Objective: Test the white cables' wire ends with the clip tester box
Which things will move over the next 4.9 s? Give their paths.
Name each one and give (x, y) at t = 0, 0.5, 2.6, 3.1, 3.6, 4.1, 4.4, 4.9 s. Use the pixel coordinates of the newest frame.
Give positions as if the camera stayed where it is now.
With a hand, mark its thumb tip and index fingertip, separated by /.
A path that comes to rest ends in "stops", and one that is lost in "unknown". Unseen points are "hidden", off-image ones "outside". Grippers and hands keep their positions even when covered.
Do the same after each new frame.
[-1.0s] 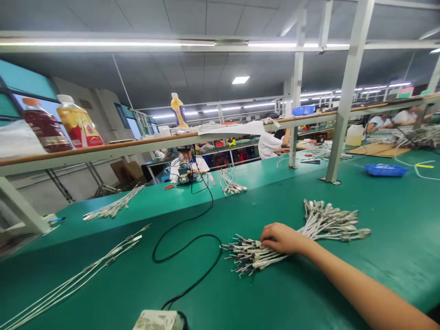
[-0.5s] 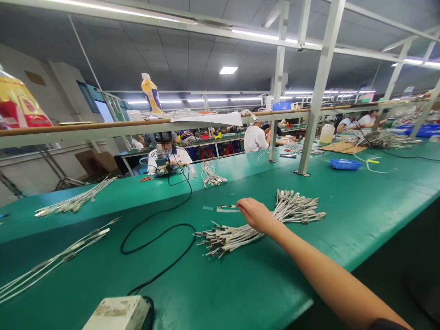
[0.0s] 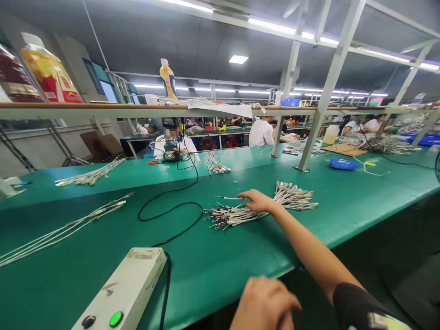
left hand: (294, 314)/(303, 313) (264, 225)/(258, 213) outside outside outside outside outside outside
right hand: (241, 205)/(239, 199) (254, 199)/(255, 196) outside outside outside outside outside outside

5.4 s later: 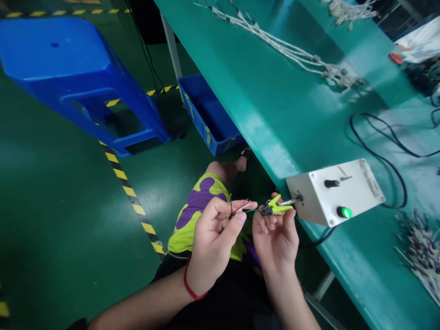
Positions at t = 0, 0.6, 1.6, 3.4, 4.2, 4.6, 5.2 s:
white cable with coloured wire ends: (232, 214) (240, 218) (242, 216) (232, 220) (262, 249) (265, 259) (242, 233)
left hand: (244, 211)/(232, 223) (250, 215)/(241, 222) (251, 213)/(245, 221) (243, 216)/(244, 222) (277, 256)/(278, 256) (276, 262)/(274, 267) (259, 233)/(257, 235)
right hand: (291, 206)/(275, 198) (290, 204)/(276, 199) (289, 205)/(278, 197) (318, 232)/(366, 225) (286, 260)/(288, 272) (291, 256)/(294, 276) (285, 227)/(276, 228)

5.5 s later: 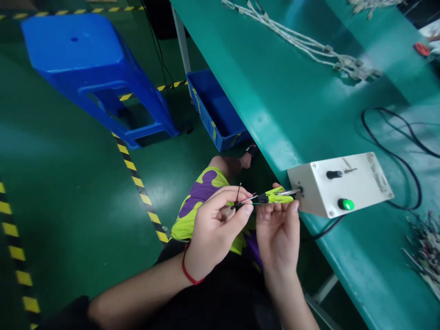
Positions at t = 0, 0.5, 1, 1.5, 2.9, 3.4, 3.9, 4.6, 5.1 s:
white cable with coloured wire ends: (233, 207) (234, 203) (237, 203) (238, 203) (239, 203) (235, 204) (237, 220) (249, 233) (254, 241)
left hand: (249, 204)/(249, 205) (252, 202)/(249, 206) (253, 201)/(249, 205) (252, 202)/(251, 205) (252, 200)/(246, 210) (249, 201)/(245, 211) (253, 217)/(247, 229) (269, 234)/(262, 242) (274, 248)/(278, 249)
right hand: (294, 199)/(276, 193) (289, 196)/(278, 189) (290, 197)/(279, 187) (288, 199)/(280, 186) (318, 214)/(356, 208) (315, 212)/(357, 207) (268, 234)/(271, 221) (275, 232)/(274, 234) (274, 227)/(275, 227)

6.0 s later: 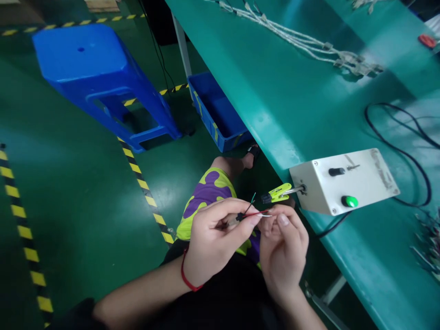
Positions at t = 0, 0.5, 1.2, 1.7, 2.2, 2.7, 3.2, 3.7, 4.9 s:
white cable with coloured wire ends: (241, 216) (234, 201) (239, 199) (240, 202) (240, 203) (241, 203) (241, 203) (241, 203) (241, 213)
left hand: (256, 218)/(257, 217) (249, 202)/(251, 196) (255, 201)/(253, 197) (255, 201)/(253, 201) (255, 201)/(254, 202) (255, 202)/(255, 203) (254, 202)/(254, 203) (253, 203)/(253, 203) (255, 213)/(256, 215)
right hand: (277, 214)/(272, 215) (286, 199)/(275, 209) (289, 195)/(276, 188) (290, 195)/(277, 188) (291, 196)/(275, 188) (270, 201)/(265, 191) (264, 198)/(259, 197) (317, 222)/(361, 214) (271, 231)/(274, 219)

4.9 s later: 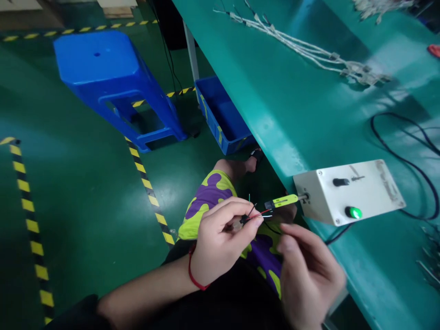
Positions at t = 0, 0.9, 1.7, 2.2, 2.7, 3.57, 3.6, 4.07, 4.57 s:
white cable with coloured wire ends: (245, 219) (250, 225) (243, 208) (244, 207) (245, 209) (245, 209) (245, 210) (242, 210) (248, 222)
left hand: (258, 219)/(259, 222) (263, 227)/(266, 227) (257, 209)/(258, 205) (257, 207)/(257, 203) (258, 209)/(258, 205) (258, 209)/(257, 210) (258, 209)/(258, 211) (255, 209)/(254, 210) (262, 222)/(261, 222)
right hand: (273, 238)/(277, 226) (281, 221)/(277, 220) (296, 203)/(281, 200) (293, 203)/(283, 196) (294, 203)/(282, 195) unknown

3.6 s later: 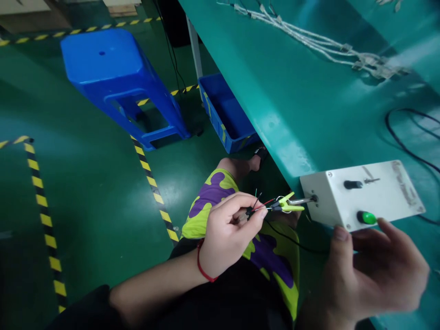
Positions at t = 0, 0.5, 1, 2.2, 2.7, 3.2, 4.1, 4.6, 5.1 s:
white cable with coloured wire ends: (250, 212) (247, 212) (253, 225) (275, 244) (272, 249) (268, 246) (267, 243) (264, 243) (266, 253)
left hand: (263, 212)/(263, 213) (260, 211)/(259, 212) (267, 226)/(267, 226) (292, 255)/(297, 253) (296, 261)/(302, 259) (287, 256)/(295, 254) (287, 254)/(286, 249) (284, 253)/(284, 250) (288, 265)/(293, 266)
right hand: (330, 228)/(395, 227) (331, 226)/(374, 222) unknown

